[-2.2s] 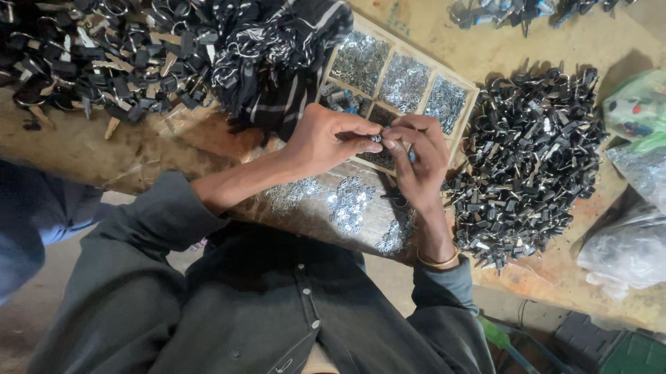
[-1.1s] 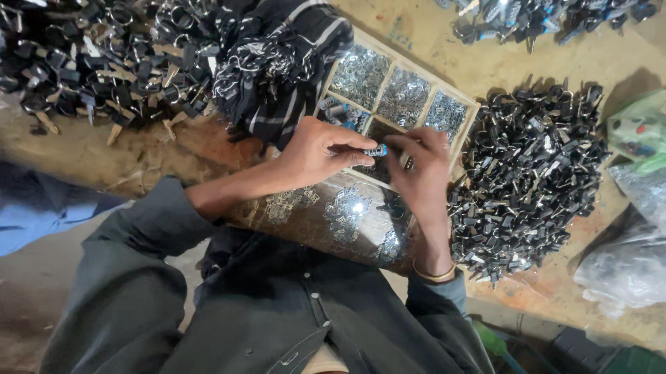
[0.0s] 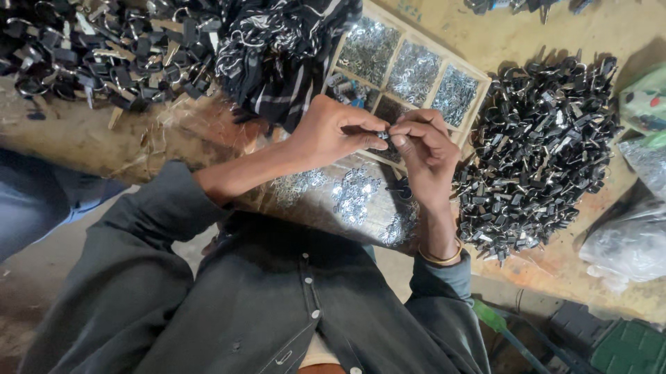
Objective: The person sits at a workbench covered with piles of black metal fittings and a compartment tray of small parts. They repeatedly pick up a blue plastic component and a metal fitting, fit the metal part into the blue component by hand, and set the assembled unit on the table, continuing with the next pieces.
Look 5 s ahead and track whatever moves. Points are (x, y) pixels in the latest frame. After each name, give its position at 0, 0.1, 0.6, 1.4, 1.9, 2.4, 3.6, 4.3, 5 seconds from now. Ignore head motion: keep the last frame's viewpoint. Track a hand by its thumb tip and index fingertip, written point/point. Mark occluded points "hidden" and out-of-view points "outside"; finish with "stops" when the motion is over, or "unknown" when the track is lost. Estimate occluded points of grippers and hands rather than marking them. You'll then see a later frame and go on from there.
blue-tipped metal lock cylinder: (383, 135) (378, 120) (410, 41) (379, 1) outside outside outside (400, 12) (405, 21)
left hand: (382, 145)/(385, 126) (380, 130)/(384, 110) (404, 55)/(411, 32) (375, 13)/outside outside outside (385, 10)/outside (392, 24)/(391, 7) (391, 36)/(391, 20)
right hand: (391, 139)/(393, 131) (386, 123)/(387, 115) (424, 52)/(429, 32) (397, 1)/outside outside outside (406, 4)/outside (413, 16)/(420, 4) (420, 20)/(425, 6)

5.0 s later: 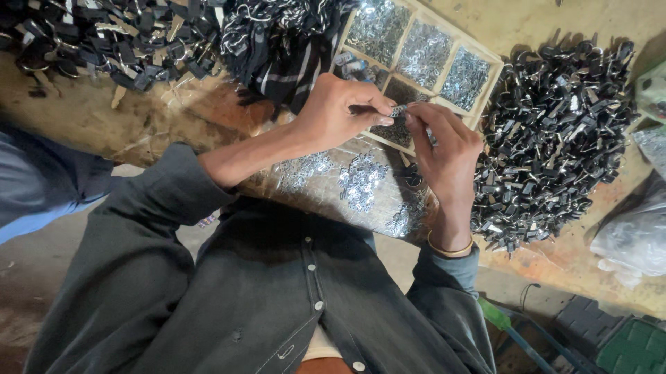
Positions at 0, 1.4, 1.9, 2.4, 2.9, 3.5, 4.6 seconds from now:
blue-tipped metal lock cylinder: (398, 110) (400, 106) (322, 201) (302, 208) (306, 214) (305, 217) (316, 220)
left hand: (386, 120)/(386, 109) (392, 109)/(391, 98) (314, 207)/(310, 198) (296, 216)/(294, 202) (301, 222)/(298, 209) (300, 224)/(297, 212) (309, 227)/(309, 216)
right hand: (409, 115)/(413, 107) (413, 178)/(420, 167) (349, 222)/(357, 222) (325, 209)/(339, 181) (315, 227)/(327, 191) (330, 227)/(331, 220) (326, 227)/(329, 216)

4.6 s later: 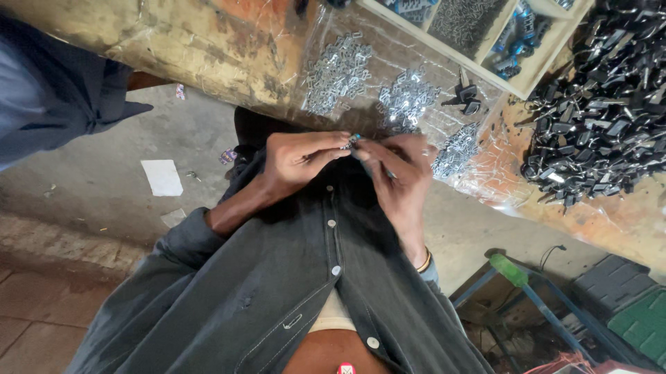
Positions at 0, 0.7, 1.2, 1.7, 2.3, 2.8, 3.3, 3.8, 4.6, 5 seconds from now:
blue-tipped metal lock cylinder: (351, 142) (352, 149) (355, 156) (354, 164) (341, 154) (344, 151) (350, 158) (345, 147) (351, 158) (347, 156)
left hand: (341, 150)/(343, 137) (342, 156)/(343, 143) (342, 168)/(344, 158) (345, 172)/(346, 159) (333, 163)/(331, 150) (335, 160)/(335, 146) (339, 167)/(341, 154) (336, 155)/(335, 143) (341, 167)/(341, 158) (339, 163)/(337, 150)
right hand: (362, 151)/(367, 137) (387, 160)/(388, 150) (359, 170)/(372, 164) (394, 176)/(422, 160) (384, 183)/(393, 173) (352, 163)/(362, 161) (371, 167)/(380, 154) (370, 168)/(383, 159) (353, 175)/(359, 172) (390, 175)/(398, 170)

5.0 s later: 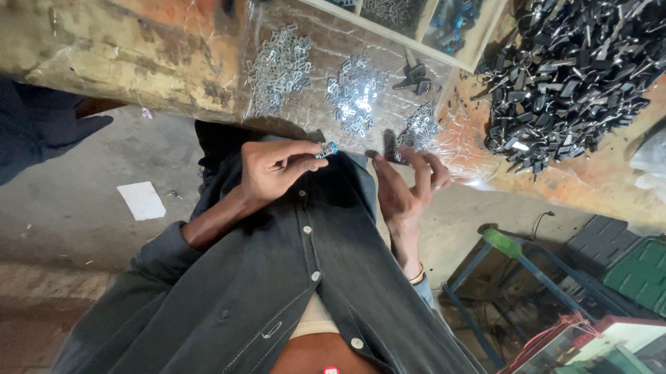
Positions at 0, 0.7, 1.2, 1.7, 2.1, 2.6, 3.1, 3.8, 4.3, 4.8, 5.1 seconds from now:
blue-tipped metal lock cylinder: (327, 151) (332, 149) (328, 150) (324, 141) (305, 124) (312, 129) (317, 130) (327, 128) (332, 145) (333, 131) (320, 138)
bunch of black-headed keys: (414, 76) (414, 76) (414, 76) (414, 76) (414, 76) (414, 76) (414, 76) (414, 76) (414, 76) (377, 134) (368, 142)
left hand: (319, 159)/(314, 146) (317, 162)/(320, 154) (321, 161)/(316, 144) (318, 155)/(315, 138) (299, 139)/(292, 120) (306, 143)/(301, 127) (309, 143)/(305, 128) (315, 145)/(315, 133) (331, 154)/(334, 136) (330, 136)/(333, 118) (319, 144)/(322, 128)
right hand: (374, 164)/(381, 157) (333, 166)/(345, 159) (382, 162)/(385, 162) (332, 154)/(334, 149) (372, 154)/(382, 155) (367, 159)/(391, 143) (347, 166)/(350, 163) (329, 146)/(342, 137) (408, 96)/(424, 78) (368, 141)/(376, 125) (352, 147)/(356, 133)

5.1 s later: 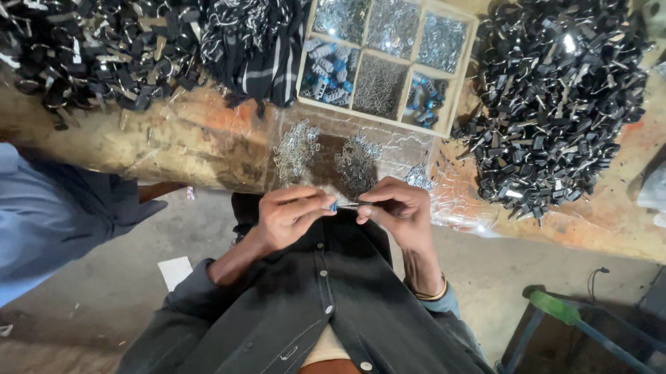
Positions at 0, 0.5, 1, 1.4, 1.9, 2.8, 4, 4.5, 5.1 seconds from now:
bunch of black-headed keys: hidden hidden (507, 185) (540, 198) (478, 188) hidden hidden hidden hidden
blue-tipped metal lock cylinder: hidden hidden hidden hidden (418, 92) (372, 76) stops
left hand: (330, 210)/(330, 197) (336, 243)/(338, 226) (335, 216)/(336, 203) (343, 156)/(347, 146) (397, 109)/(401, 104) (379, 89)/(386, 67) (371, 87)/(369, 67) (369, 89)/(367, 72) (369, 89)/(366, 72)
right hand: (358, 211)/(360, 199) (434, 223)/(434, 212) (491, 185)/(504, 174) (531, 182)/(536, 175) (464, 184)/(473, 187) (384, 112)/(387, 99) (381, 74)/(383, 69) (377, 81)/(379, 71) (380, 87)/(381, 78)

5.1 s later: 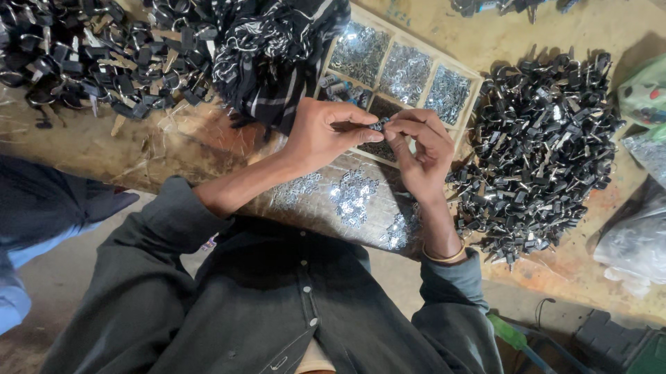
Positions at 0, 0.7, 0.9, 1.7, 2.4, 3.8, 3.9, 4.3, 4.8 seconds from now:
blue-tipped metal lock cylinder: (378, 125) (375, 129) (381, 129) (376, 132) (384, 131) (385, 133) stops
left hand: (377, 135)/(376, 118) (376, 135)/(377, 120) (378, 137)/(379, 120) (379, 142)/(377, 125) (380, 136)/(386, 118) (377, 139)/(374, 129) stops
right hand: (388, 133)/(391, 125) (388, 134)/(387, 122) (391, 131)/(394, 118) (383, 138)/(384, 129) (400, 126)/(404, 121) (392, 139)/(391, 127) (397, 133)/(400, 127) (395, 133)/(398, 128) (390, 135)/(397, 130)

